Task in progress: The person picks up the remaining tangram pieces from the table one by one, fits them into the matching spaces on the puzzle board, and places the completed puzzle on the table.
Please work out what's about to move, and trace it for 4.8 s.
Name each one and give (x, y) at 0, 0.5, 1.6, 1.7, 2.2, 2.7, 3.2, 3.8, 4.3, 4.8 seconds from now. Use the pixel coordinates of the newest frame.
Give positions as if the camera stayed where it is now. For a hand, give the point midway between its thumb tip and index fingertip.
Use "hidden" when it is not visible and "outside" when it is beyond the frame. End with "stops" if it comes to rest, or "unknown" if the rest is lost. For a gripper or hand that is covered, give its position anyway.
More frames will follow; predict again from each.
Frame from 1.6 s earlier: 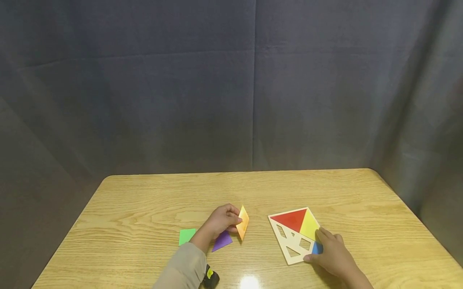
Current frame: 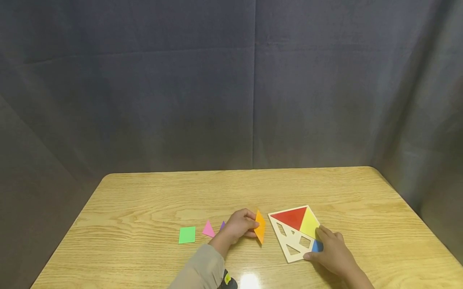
orange parallelogram tangram piece: (260, 227) (265, 228) (274, 230) (275, 230) (277, 231) (279, 231) (280, 231) (281, 231) stops
left hand: (258, 217) (262, 218) (270, 221) (270, 222) (271, 222) (272, 223) (273, 222) (273, 222) (271, 221) (281, 233)

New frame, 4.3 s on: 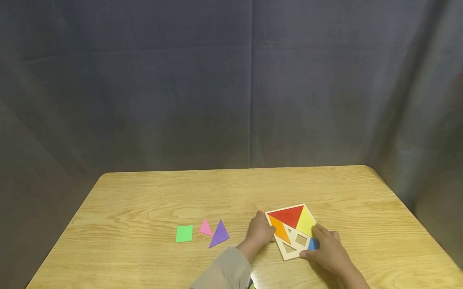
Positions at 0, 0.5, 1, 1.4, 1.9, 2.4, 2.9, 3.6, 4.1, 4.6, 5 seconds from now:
left hand: (268, 220) (278, 231) (281, 236) (275, 232) (264, 231) (255, 231) (243, 229) (216, 225) (207, 226) (200, 229) (194, 228)

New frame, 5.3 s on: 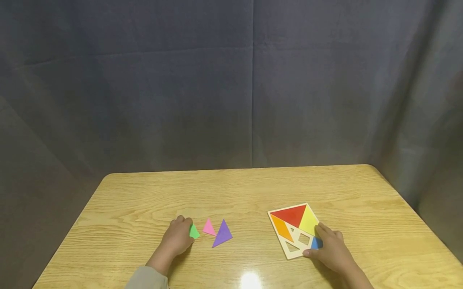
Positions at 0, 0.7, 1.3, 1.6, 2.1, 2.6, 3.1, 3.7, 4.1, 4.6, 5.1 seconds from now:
green square tangram piece: (193, 232) (196, 233) (195, 233) (194, 234) (200, 235) (207, 236) (218, 234) (228, 234) (232, 235) (243, 235) (248, 235)
left hand: (197, 228) (199, 231) (199, 229) (199, 226) (203, 224) (211, 223) (219, 222) (226, 222) (231, 222) (241, 223) (246, 223)

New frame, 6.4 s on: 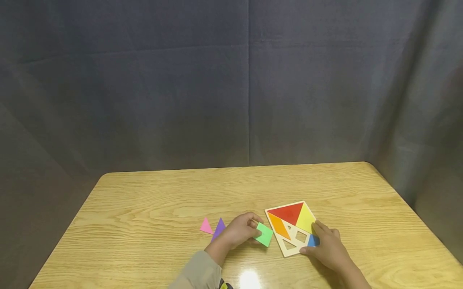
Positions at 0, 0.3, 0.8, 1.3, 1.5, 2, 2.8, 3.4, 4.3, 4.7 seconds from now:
green square tangram piece: (264, 234) (268, 235) (274, 236) (281, 238) (284, 237) (288, 237) (295, 235) (300, 236) (303, 237) (304, 238)
left hand: (262, 223) (266, 224) (273, 225) (279, 226) (281, 226) (286, 226) (291, 224) (294, 225) (298, 226) (295, 229)

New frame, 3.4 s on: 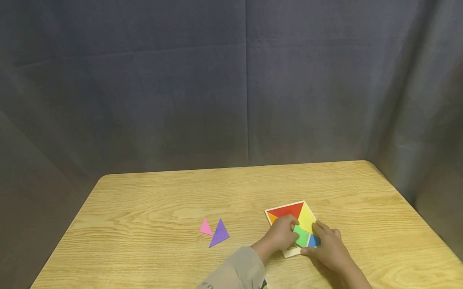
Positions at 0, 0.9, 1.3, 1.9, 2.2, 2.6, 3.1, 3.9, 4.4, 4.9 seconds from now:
left hand: (294, 225) (298, 226) (296, 229) (302, 233) (302, 234) (302, 236) (302, 233) (278, 225) (271, 223) (264, 223)

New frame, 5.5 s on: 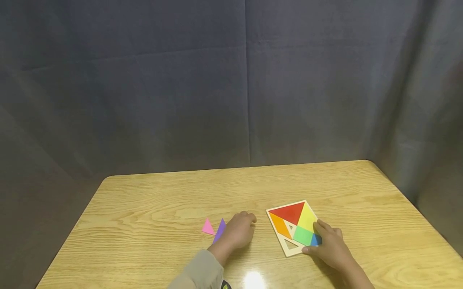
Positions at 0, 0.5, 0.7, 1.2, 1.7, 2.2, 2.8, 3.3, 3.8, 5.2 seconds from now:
left hand: (254, 220) (243, 218) (238, 219) (234, 218) (225, 216) (219, 218) (211, 222) (210, 221) (211, 223) (212, 219)

